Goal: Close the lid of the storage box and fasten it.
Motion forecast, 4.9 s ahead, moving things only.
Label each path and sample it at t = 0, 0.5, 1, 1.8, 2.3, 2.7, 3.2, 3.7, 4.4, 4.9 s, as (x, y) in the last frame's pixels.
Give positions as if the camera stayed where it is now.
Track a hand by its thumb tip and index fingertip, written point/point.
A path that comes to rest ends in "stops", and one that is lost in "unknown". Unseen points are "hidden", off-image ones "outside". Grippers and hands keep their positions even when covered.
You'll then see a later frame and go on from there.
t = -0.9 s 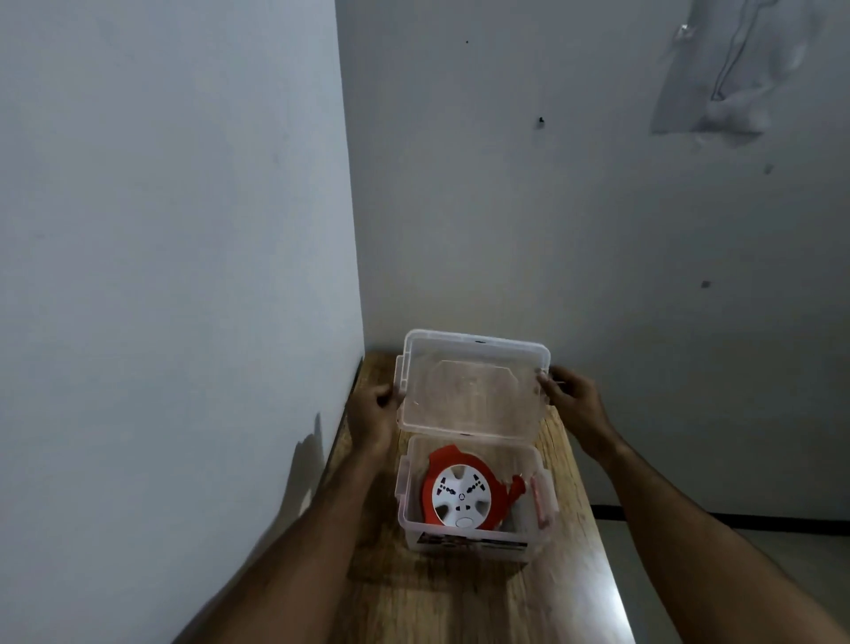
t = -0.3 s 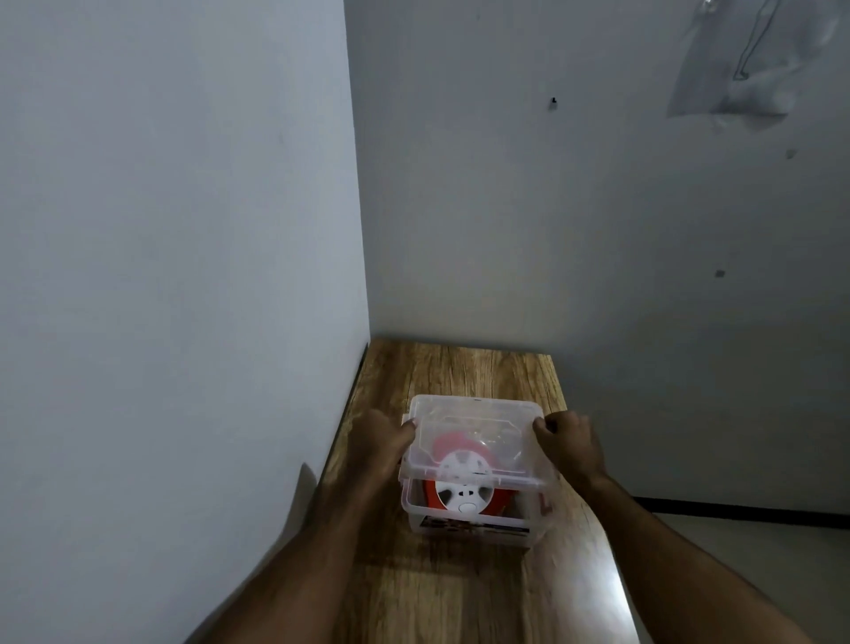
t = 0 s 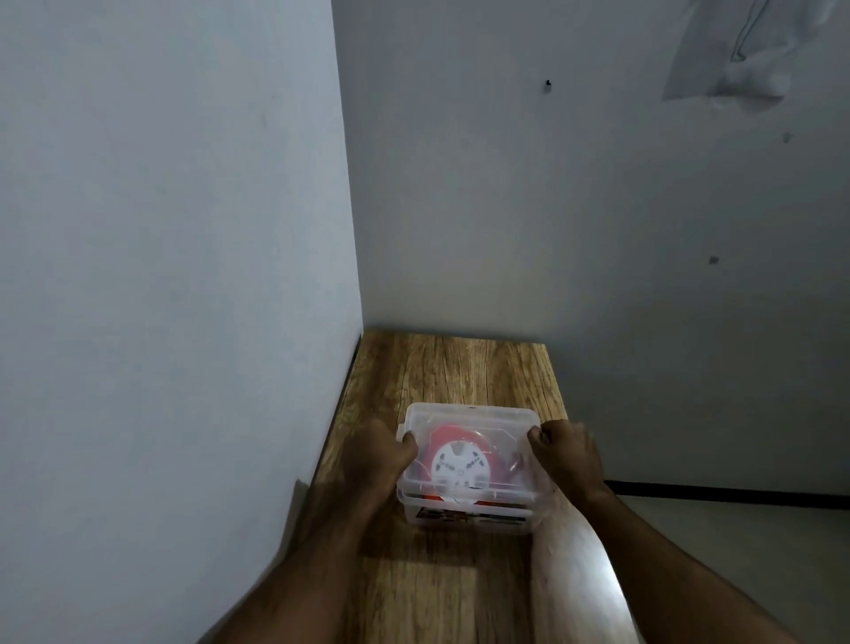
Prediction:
left hand: (414, 432)/(398, 448) (418, 441)/(402, 453) (418, 450)/(394, 435) (479, 455)/(451, 411) (479, 456)/(450, 411) (477, 454)/(451, 412) (421, 430)/(409, 444) (427, 439)/(399, 431) (413, 430)/(407, 435) (420, 430)/(429, 446)
right hand: (536, 431)/(540, 454) (541, 440)/(542, 465) (539, 442)/(534, 466) (536, 441)/(541, 452) (537, 440)/(546, 451) (486, 452)/(505, 431) (485, 450)/(498, 422) (486, 451)/(498, 420) (506, 440)/(526, 417) (539, 457)/(529, 454)

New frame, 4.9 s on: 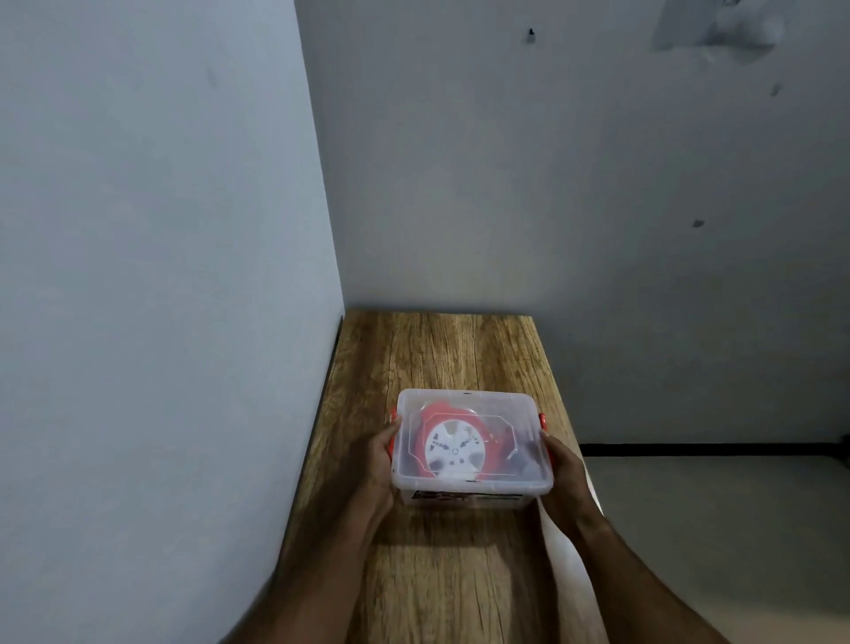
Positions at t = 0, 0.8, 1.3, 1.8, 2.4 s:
clear plastic box lid: (470, 438) (456, 332) (445, 308) stops
clear storage box with red latches: (470, 458) (456, 350) (445, 321) stops
right hand: (531, 431)/(521, 429) (505, 336)/(496, 332) (488, 308)/(479, 304) (483, 310)/(479, 306) (456, 315)/(466, 311)

